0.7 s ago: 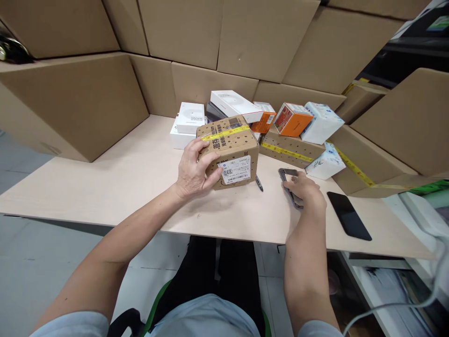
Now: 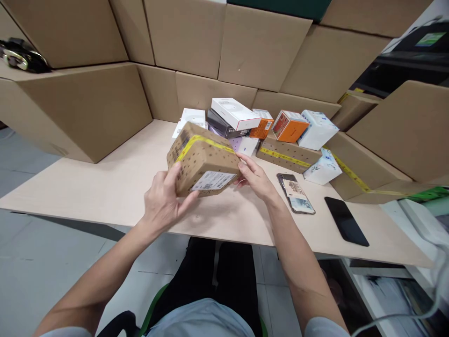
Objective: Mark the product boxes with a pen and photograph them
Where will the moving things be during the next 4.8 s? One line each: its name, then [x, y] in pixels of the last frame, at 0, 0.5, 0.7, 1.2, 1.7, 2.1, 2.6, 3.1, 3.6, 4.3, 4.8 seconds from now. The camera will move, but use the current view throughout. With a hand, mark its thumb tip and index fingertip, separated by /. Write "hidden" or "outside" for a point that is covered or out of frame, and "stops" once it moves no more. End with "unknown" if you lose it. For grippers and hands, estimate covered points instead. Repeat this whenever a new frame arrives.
dotted brown carton with yellow tape and shipping label: [203, 162] [129, 171] [130, 146] [147, 120] stops
flat white power bank box: [192, 120] [192, 120] [192, 120] [192, 120] [195, 122] [215, 180] [224, 179] [224, 172] [224, 167] [226, 163] [222, 167]
left hand: [196, 193]/[178, 164] [156, 190]/[140, 167] [155, 162]/[144, 140] [175, 127]/[164, 111] [208, 134]/[197, 127] [196, 200]/[199, 171] [207, 170]/[202, 160] [203, 164]/[203, 167] [200, 164]/[199, 153] [199, 168]/[196, 149] [202, 163]/[199, 154]
right hand: [237, 163]/[231, 153] [176, 169]/[172, 156] [197, 187]/[191, 179] [215, 188]/[211, 187] [219, 184]/[216, 187] [246, 165]/[241, 167] [248, 172]/[247, 175] [251, 169]/[248, 169] [256, 161]/[251, 165] [262, 156]/[254, 166] [258, 158]/[252, 169]

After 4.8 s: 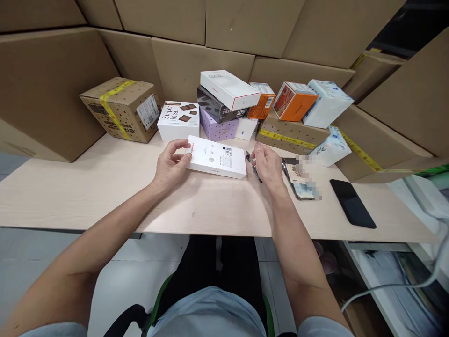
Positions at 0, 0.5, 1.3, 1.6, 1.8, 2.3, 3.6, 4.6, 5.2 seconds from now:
smartphone in clear case: [301, 178] [301, 178] [301, 178] [301, 178] [301, 178] [301, 178] [301, 178] [293, 178] [293, 144]
flat white power bank box: [216, 157] [221, 160] [223, 164] [222, 164] [224, 164] [226, 168] [228, 173] [227, 167] [228, 166]
black pen: [253, 167] [266, 158] [285, 145] [270, 146] [275, 145] [268, 149] [282, 139] [256, 163] [256, 163]
left hand: [193, 154]/[188, 143] [198, 167]/[185, 131] [197, 166]/[197, 155] [197, 168]/[200, 156] [198, 172]/[204, 158] [203, 169]/[204, 163] [207, 182]/[207, 166] stops
right hand: [258, 143]/[251, 156] [254, 167]/[256, 169] [272, 138]/[270, 141] [260, 142]/[259, 146] [259, 142]/[264, 142] [258, 140]/[251, 147] [263, 147]/[261, 150] [283, 173]/[292, 171] [309, 132]/[279, 131]

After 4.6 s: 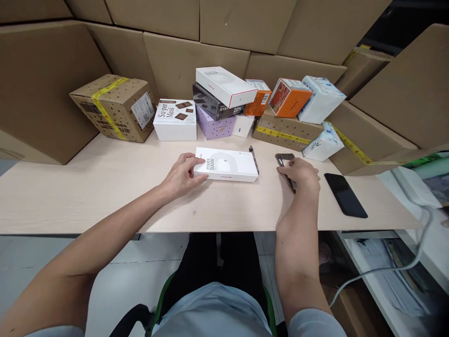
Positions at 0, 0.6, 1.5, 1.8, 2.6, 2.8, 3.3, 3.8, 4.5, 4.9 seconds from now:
smartphone in clear case: [290, 173] [292, 139] [246, 162] [254, 159] [286, 165] [285, 171] [297, 174] stops
flat white power bank box: [226, 164] [227, 163] [207, 160] [207, 160] [227, 162] [227, 163] [159, 97] [134, 89] [98, 79] [98, 79]
white Super Meal box: [175, 119] [175, 119] [175, 119] [175, 119] [175, 119] [175, 119] [175, 119] [175, 119] [179, 127] [208, 164]
left hand: [205, 176]/[204, 163] [207, 176]/[206, 163] [209, 174]/[208, 163] [209, 175]/[208, 163] [202, 163]/[197, 150] [201, 164]/[198, 148] [117, 119]/[117, 108] unknown
right hand: [280, 169]/[289, 167] [307, 128]/[277, 127] [242, 150]/[221, 150] [244, 149]/[221, 148] [271, 161]/[278, 155] [269, 169]/[277, 161] [268, 169]/[274, 163] [268, 168]/[274, 164] [269, 168]/[275, 164] [270, 156]/[276, 152]

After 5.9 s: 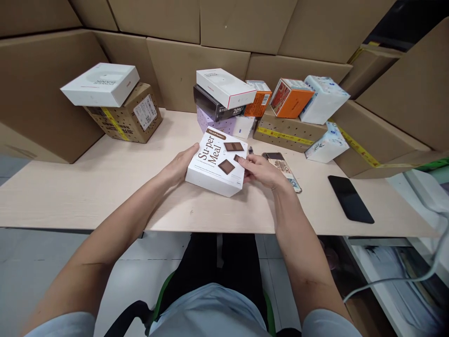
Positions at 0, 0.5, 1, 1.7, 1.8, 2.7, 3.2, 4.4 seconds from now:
black pen: [250, 150] [250, 150] [250, 150] [250, 150] [250, 150] hidden hidden [318, 145]
white Super Meal box: [217, 162] [215, 158] [212, 168] [222, 156] [226, 153] [227, 169] [227, 154] [228, 156]
left hand: [201, 143]/[211, 151] [197, 159]/[197, 128] [169, 145]/[175, 129] [189, 136]/[193, 159] [195, 140]/[194, 157] [203, 153]/[198, 147] [203, 151]/[198, 128] [216, 169]/[209, 146]
right hand: [235, 158]/[240, 166] [254, 138]/[243, 153] [253, 140]/[237, 160] [257, 145]/[258, 147] [260, 149]/[261, 143] [251, 150]/[250, 152] [272, 134]/[261, 142] [305, 132]/[294, 136]

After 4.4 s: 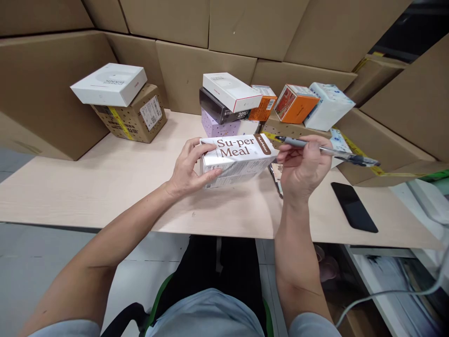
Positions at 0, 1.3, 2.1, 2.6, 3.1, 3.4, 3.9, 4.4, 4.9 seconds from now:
smartphone in clear case: [278, 178] [278, 178] [279, 178] [280, 178] [340, 152] [277, 167] [265, 170] hidden hidden
black pen: [326, 152] [323, 144] [251, 178] stops
white Super Meal box: [236, 159] [238, 160] [226, 155] [226, 153] [226, 153] [219, 155] [215, 155] [215, 155] [228, 153]
left hand: [220, 172]/[215, 148] [222, 175]/[221, 153] [214, 162]/[209, 143] stops
right hand: [313, 138]/[301, 141] [307, 136]/[300, 146] [267, 169]/[282, 168] [270, 173]/[282, 168] [328, 134]/[293, 123] [285, 143]/[243, 142] [274, 147]/[236, 147] [272, 148]/[236, 146] [330, 137]/[289, 130]

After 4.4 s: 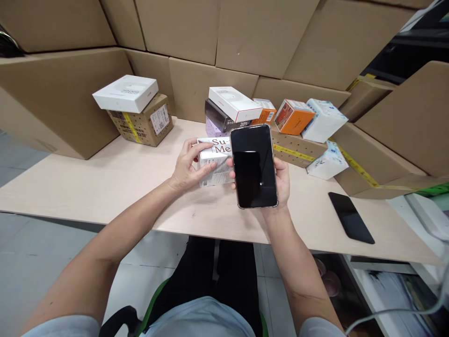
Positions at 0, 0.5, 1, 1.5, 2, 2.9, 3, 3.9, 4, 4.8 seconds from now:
smartphone in clear case: [254, 167] hidden [278, 185] [271, 187] stops
white Super Meal box: [217, 160] [229, 159] [226, 159] [169, 129] [166, 118] stops
flat white power bank box with red trim: [235, 104] [235, 104] [235, 104] [235, 104] [235, 104] [226, 111] [224, 135] [220, 165] [219, 166] [220, 170]
left hand: [216, 165]/[213, 146] [216, 165]/[212, 146] [209, 168]/[212, 145] [172, 136]/[161, 118] [181, 125]/[163, 100] [180, 132]/[182, 125] [176, 131]/[179, 127] [202, 154]/[198, 142] [203, 155]/[199, 143] [203, 160]/[200, 152]
right hand: [269, 155]/[237, 152] [321, 147]/[285, 139] [274, 177]/[284, 171] [275, 174]/[286, 171] [273, 156]/[281, 146] [259, 139]/[256, 131] [255, 154]/[250, 148] [245, 163]/[246, 158] [244, 165]/[244, 161] [243, 186]/[240, 164]

